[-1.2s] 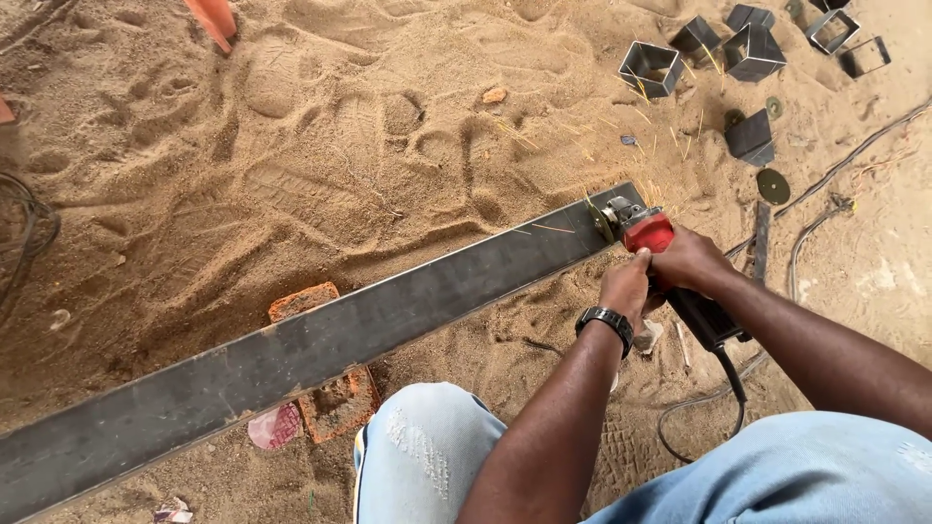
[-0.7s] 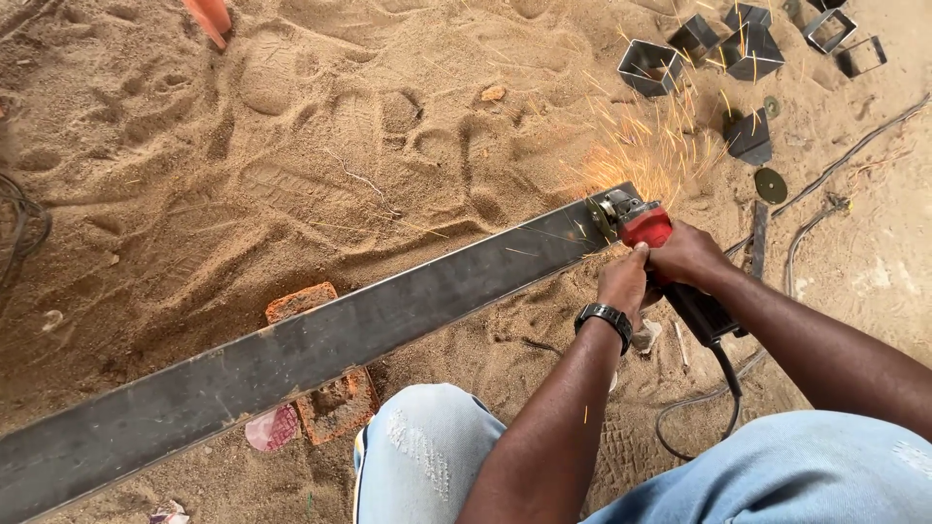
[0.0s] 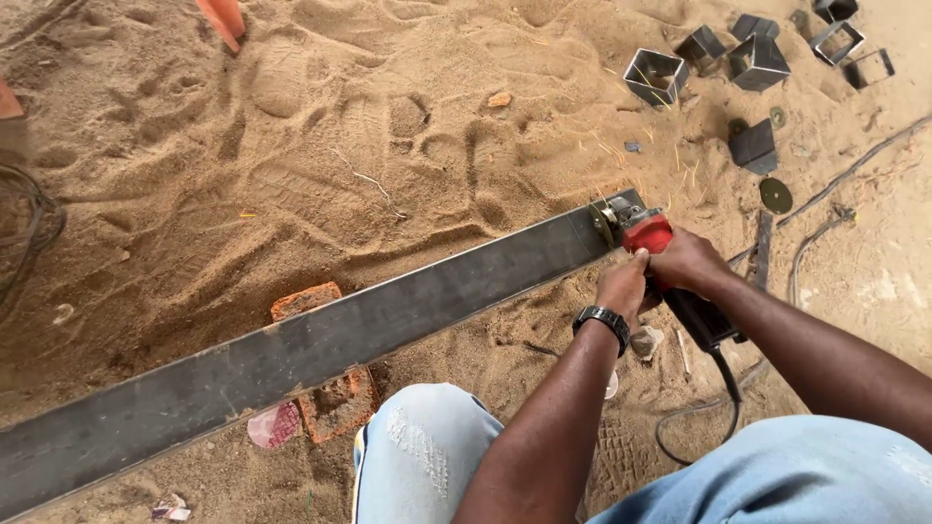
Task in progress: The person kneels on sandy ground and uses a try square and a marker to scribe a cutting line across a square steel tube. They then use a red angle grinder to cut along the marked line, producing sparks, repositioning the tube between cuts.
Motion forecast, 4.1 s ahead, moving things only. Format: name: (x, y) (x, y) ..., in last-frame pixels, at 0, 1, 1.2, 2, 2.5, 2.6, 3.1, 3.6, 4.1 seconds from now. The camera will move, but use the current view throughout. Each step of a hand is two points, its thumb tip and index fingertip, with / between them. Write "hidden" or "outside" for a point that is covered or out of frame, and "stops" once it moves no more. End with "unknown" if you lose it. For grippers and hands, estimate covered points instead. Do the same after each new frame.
red angle grinder: (663, 261) (657, 258) (667, 268) (772, 341) (706, 325) (702, 324) (691, 327) stops
left hand: (641, 252)/(647, 264) (637, 249)/(643, 262) (647, 259)/(658, 269) (791, 342)/(776, 343) (716, 307)/(706, 309) (726, 308)/(705, 313) stops
right hand: (641, 263)/(660, 250) (639, 260)/(660, 251) (651, 270)/(672, 267) (744, 334)/(766, 315) (691, 308)/(691, 312) (686, 309)/(687, 312) (681, 314)/(680, 306) stops

